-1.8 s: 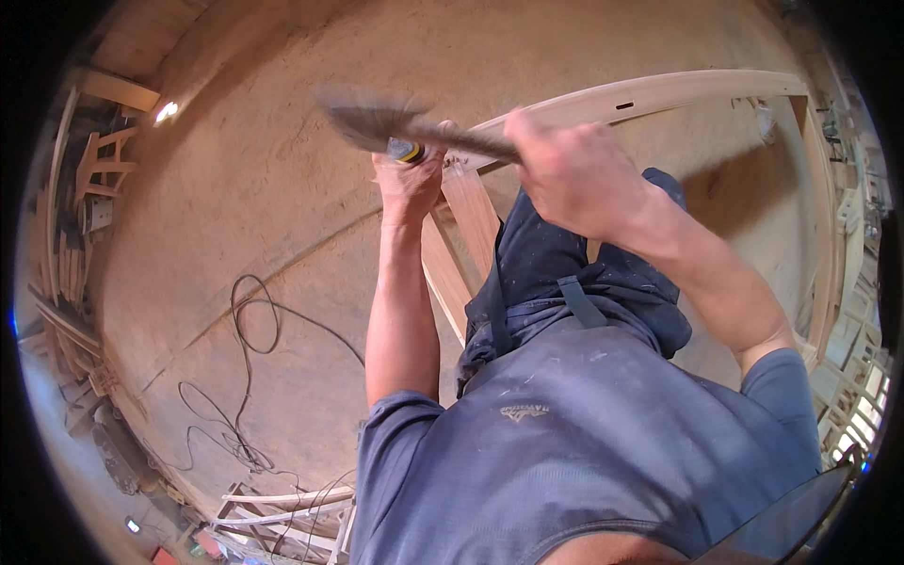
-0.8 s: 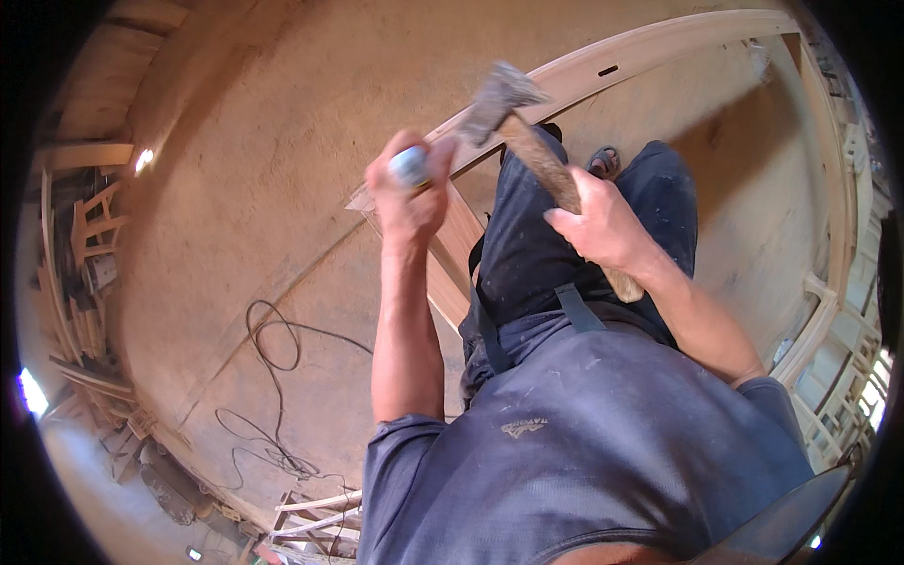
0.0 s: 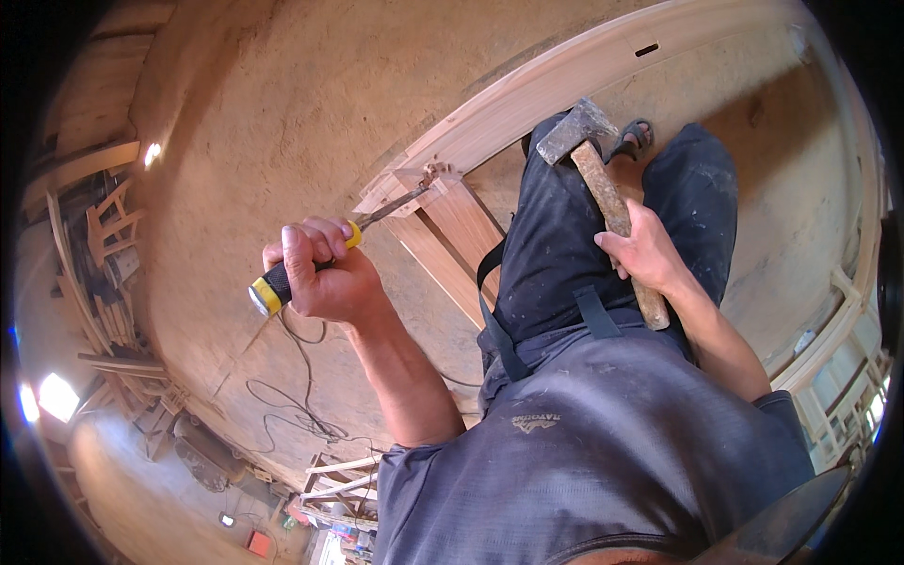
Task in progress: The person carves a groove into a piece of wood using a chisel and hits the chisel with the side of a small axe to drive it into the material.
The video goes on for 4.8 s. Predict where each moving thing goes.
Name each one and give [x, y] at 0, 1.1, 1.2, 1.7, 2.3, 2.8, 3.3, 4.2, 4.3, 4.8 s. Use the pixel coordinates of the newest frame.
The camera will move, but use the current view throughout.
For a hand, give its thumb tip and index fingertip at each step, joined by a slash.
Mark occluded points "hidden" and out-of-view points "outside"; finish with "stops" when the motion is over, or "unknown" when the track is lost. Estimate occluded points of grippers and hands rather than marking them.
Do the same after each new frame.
chisel with yellow and black handle: [336, 243] [357, 217] [359, 216] [383, 151] [385, 196] [406, 163] [398, 189] [335, 221] [336, 221] [390, 169]
small axe with wooden handle: [600, 191] [576, 162] [587, 128] [598, 102] [398, 219] [577, 177] [631, 180] [615, 180] [613, 180] [613, 145]
left hand: [288, 231]/[304, 263] [369, 166]/[371, 194] [370, 163]/[375, 192] [431, 120]/[412, 151] [438, 163]/[414, 178] [436, 138]/[421, 159] [451, 141]/[439, 167] [309, 206]/[307, 217] [308, 205]/[305, 221] [427, 131]/[412, 154]
right hand: [602, 236]/[606, 218] [594, 229]/[604, 193] [595, 209]/[606, 169] [558, 199]/[575, 178] [530, 248]/[541, 230] [587, 244]/[594, 220] [616, 225]/[621, 213] [603, 228]/[609, 214] [602, 230]/[607, 216] [602, 213]/[609, 197]

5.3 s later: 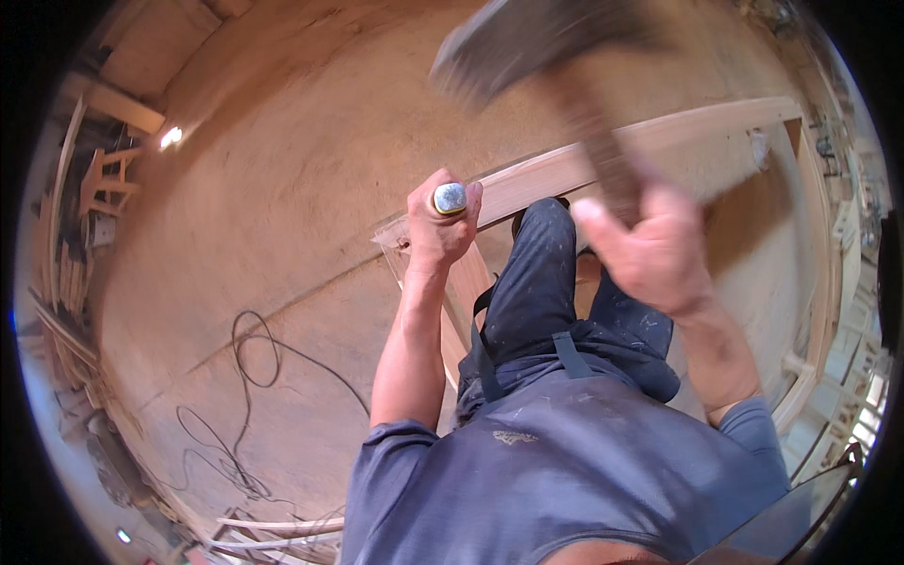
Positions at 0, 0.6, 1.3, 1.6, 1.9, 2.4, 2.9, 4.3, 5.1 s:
chisel with yellow and black handle: [448, 203] [424, 192] [397, 192] [403, 217] [436, 249] [491, 263] [491, 211] [550, 227] [396, 198]
small axe with wooden handle: [582, 113] [519, 186] [609, 257] [604, 257] [602, 258] [600, 258] [630, 223] [633, 242] [529, 216]
left hand: [476, 188]/[463, 202] [462, 177]/[454, 184] [392, 190]/[369, 172] [394, 203]/[380, 213] [458, 218]/[439, 227] [514, 231]/[508, 252] [502, 191]/[492, 199] [578, 202]/[564, 214] [423, 193]/[423, 189]
right hand: [589, 199]/[610, 194] [574, 243]/[582, 224] [598, 290]/[601, 281] [595, 292]/[598, 282] [594, 296]/[597, 283] [595, 299]/[597, 286] [600, 270]/[614, 263] [608, 276]/[620, 276] [524, 242]/[531, 249]

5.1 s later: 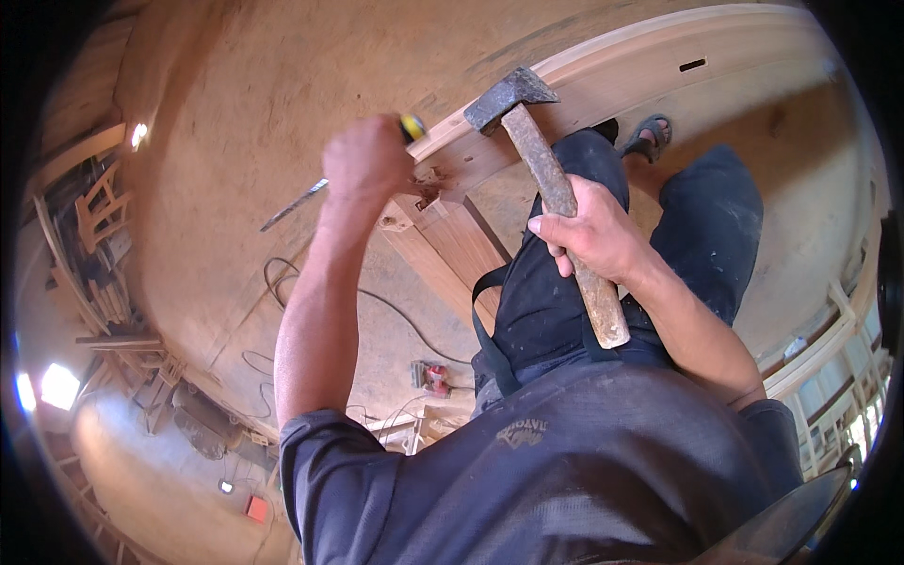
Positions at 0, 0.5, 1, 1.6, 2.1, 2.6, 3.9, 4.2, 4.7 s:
chisel with yellow and black handle: [353, 164] [288, 264] [324, 285] [329, 255] [375, 188] [370, 253] [371, 245] [381, 261] [382, 285]
small axe with wooden handle: [544, 169] [540, 170] [560, 179] [765, 469] [809, 411] [433, 302] [375, 359] [497, 256] [605, 227]
left hand: [388, 145]/[388, 136] [215, 290]/[201, 273] [267, 275]/[277, 288] [406, 209]/[378, 225] [448, 157]/[408, 195] [415, 211]/[394, 219] [421, 202]/[400, 219] [437, 223]/[409, 237] [419, 232]/[416, 267]
right hand: [537, 219]/[550, 218] [533, 218]/[549, 217] [544, 229]/[560, 223] [601, 440]/[632, 455] [603, 388]/[644, 376] [552, 355]/[563, 330] [541, 385]/[556, 388] [586, 313]/[599, 277] [609, 288]/[613, 257]

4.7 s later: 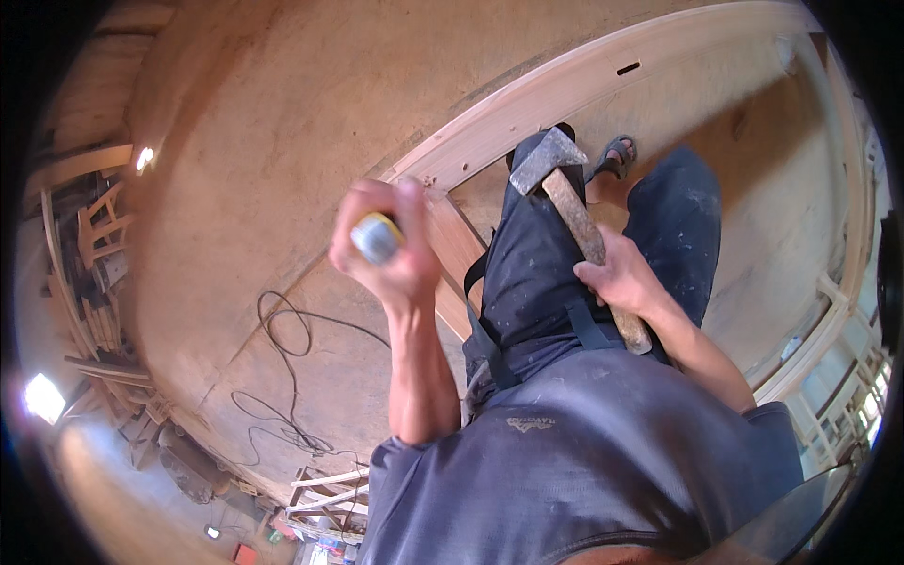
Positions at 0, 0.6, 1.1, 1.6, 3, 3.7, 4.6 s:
chisel with yellow and black handle: [380, 233] [274, 245] [326, 235] [337, 204] [406, 219] [336, 221] [389, 191]
small axe with wooden handle: [573, 215] [569, 213] [569, 209] [689, 88] [594, 191] [579, 198] [604, 84]
left hand: [412, 189]/[409, 217] [217, 274]/[211, 270] [299, 219]/[298, 240] [367, 157]/[367, 188] [401, 168]/[392, 185] [323, 208]/[325, 236] [426, 160]/[416, 182]
right hand: [584, 267]/[585, 243] [568, 262]/[569, 239] [569, 258]/[570, 240] [562, 181]/[568, 148] [588, 252]/[593, 224] [577, 248]/[579, 221] [540, 253]/[551, 223]

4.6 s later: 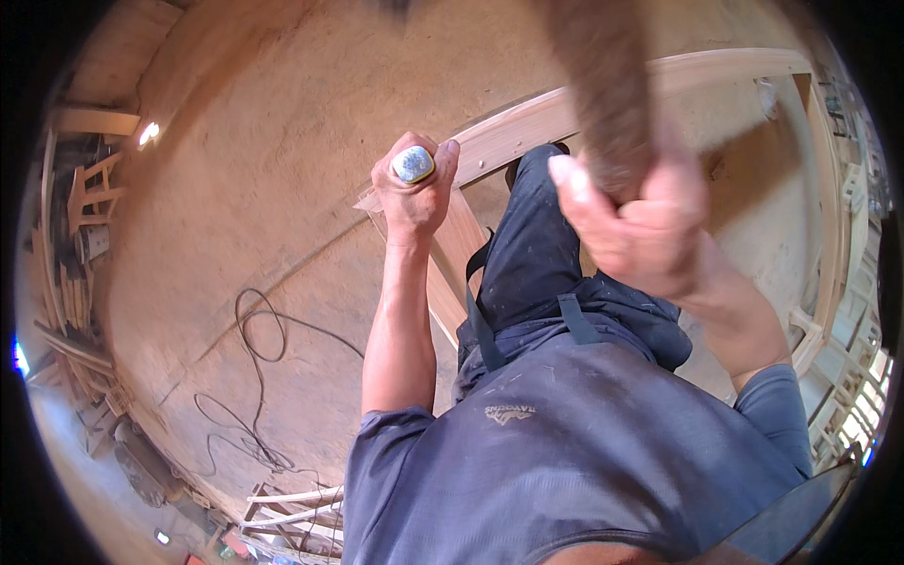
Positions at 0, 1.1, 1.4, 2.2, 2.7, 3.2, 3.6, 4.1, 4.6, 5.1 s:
chisel with yellow and black handle: [414, 168] [399, 155] [354, 168] [367, 180] [310, 174] [370, 193] [372, 188] [408, 179] [369, 184] [421, 168]
small axe with wooden handle: [600, 71] [562, 81] [499, 117] [536, 163] [582, 218] [563, 229] [562, 230] [555, 174] [731, 150] [707, 150]
left hand: [449, 146]/[439, 163] [431, 131]/[426, 151] [378, 137]/[374, 158] [382, 152]/[374, 173] [287, 172]/[263, 158] [358, 169]/[352, 186] [389, 154]/[376, 173] [436, 155]/[428, 159] [400, 148]/[388, 169] [450, 141]/[440, 158]
right hand: [556, 188]/[565, 161] [563, 161]/[573, 139] [554, 193]/[566, 171] [568, 223]/[577, 195] [588, 267]/[595, 249] [576, 274]/[583, 251] [579, 276]/[586, 258] [557, 235]/[573, 222] [643, 170]/[665, 159] [636, 203]/[654, 185]

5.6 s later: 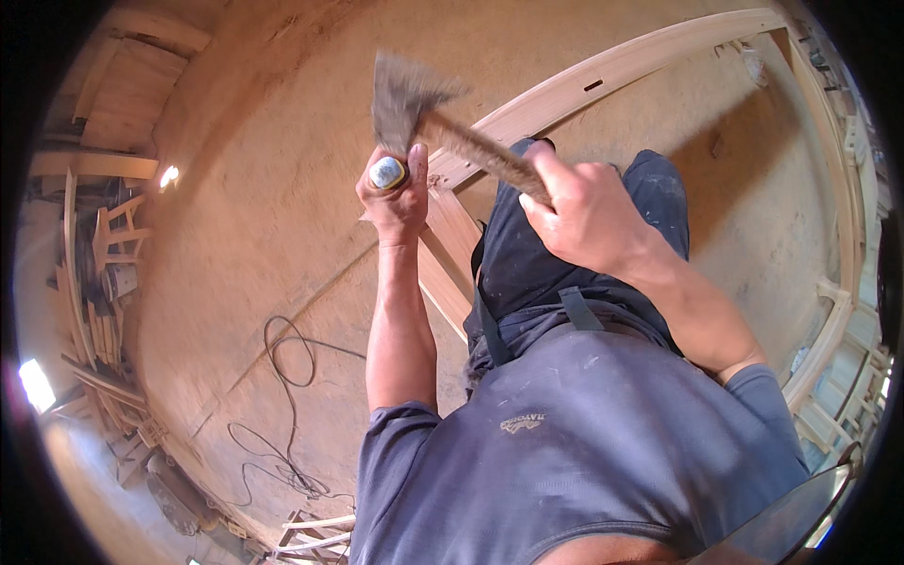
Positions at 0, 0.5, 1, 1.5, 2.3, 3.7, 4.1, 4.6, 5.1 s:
chisel with yellow and black handle: [390, 175] [325, 195] [359, 185] [374, 192] [417, 154] [439, 249] [439, 247] [419, 283] [420, 268]
small axe with wooden handle: [466, 141] [568, 164] [553, 150] [520, 67] [532, 157] [604, 182] [603, 127] [629, 139] [614, 133]
short wooden rail: [455, 230] [455, 230] [455, 230] [455, 230] [455, 230] [462, 227] [465, 236] [451, 259] [442, 244]
left hand: [422, 148]/[414, 159] [299, 169]/[299, 178] [349, 153]/[349, 167] [387, 157]/[378, 170] [438, 137]/[427, 144] [478, 224]/[415, 225] [473, 235]/[437, 237] [439, 273]/[433, 278] [443, 261]/[431, 262]
right hand: [537, 191]/[536, 170] [560, 222]/[565, 207] [550, 209]/[557, 195] [537, 160]/[536, 133] [553, 208]/[561, 187] [593, 219]/[596, 207] [603, 158]/[600, 153] [626, 164]/[633, 163] [605, 165]/[614, 162]

